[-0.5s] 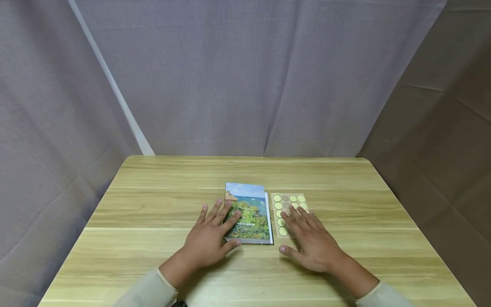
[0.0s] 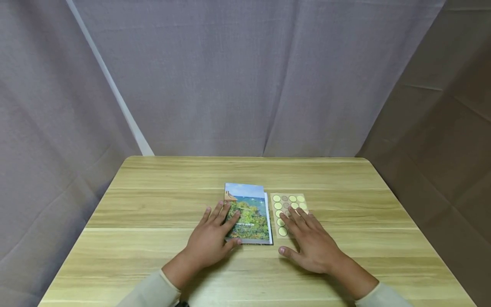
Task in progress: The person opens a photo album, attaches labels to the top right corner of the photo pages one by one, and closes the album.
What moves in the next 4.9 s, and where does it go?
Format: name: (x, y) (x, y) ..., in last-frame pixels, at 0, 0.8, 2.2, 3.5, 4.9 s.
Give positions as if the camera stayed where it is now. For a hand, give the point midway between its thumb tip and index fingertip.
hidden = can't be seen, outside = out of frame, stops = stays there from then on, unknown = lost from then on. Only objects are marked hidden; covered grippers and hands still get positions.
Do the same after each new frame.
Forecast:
photo album with painted cover: (248, 215) (247, 214) (243, 214) (237, 215) (227, 215)
left hand: (248, 224) (244, 226) (235, 217) (219, 214) (186, 220)
right hand: (289, 229) (287, 230) (273, 236) (263, 243) unknown

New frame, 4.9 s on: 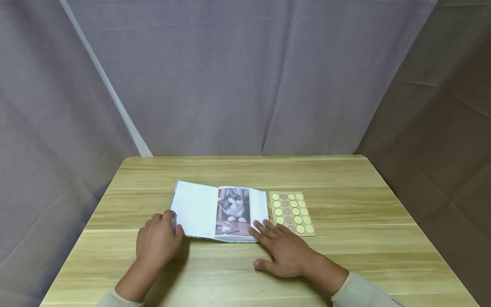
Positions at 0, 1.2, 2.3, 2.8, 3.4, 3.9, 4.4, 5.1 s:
left hand: (185, 220) (187, 231) (235, 236) (246, 244) (261, 248) (269, 247) (274, 246) (279, 245)

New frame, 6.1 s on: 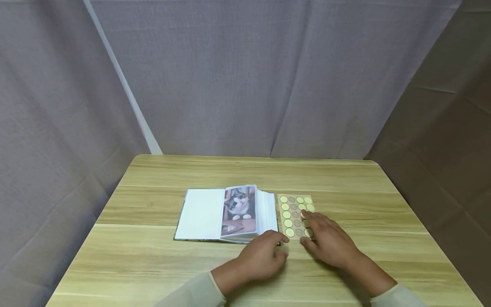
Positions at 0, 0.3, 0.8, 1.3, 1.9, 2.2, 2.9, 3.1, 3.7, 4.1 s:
left hand: (295, 245) (296, 244) (297, 240) (298, 238) (298, 234) (297, 232) (297, 227) (300, 230) (297, 225) (297, 225)

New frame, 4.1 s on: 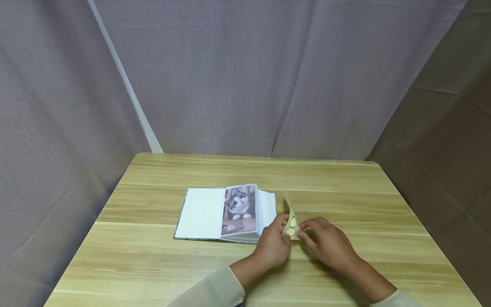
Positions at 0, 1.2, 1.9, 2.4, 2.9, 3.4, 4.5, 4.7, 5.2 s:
left hand: (297, 226) (298, 227) (295, 225) (289, 221) (292, 223) (298, 226) (300, 231) (298, 231) (288, 229)
right hand: (307, 230) (310, 238) (313, 241) (316, 237) (317, 236) (317, 236) (314, 234) stops

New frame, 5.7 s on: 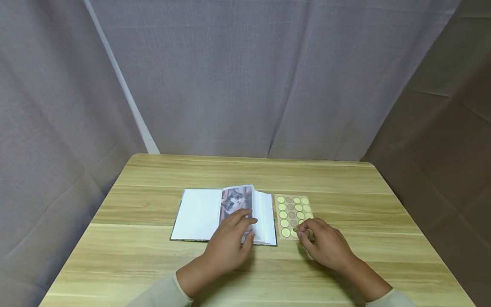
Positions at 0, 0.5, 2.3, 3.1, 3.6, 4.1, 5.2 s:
round yellow label: (295, 229) (294, 228) (284, 218) (276, 211) (272, 206) (270, 202) (264, 198)
right hand: (307, 232) (305, 232) (295, 219) (289, 213) (285, 209) (283, 205) (277, 199)

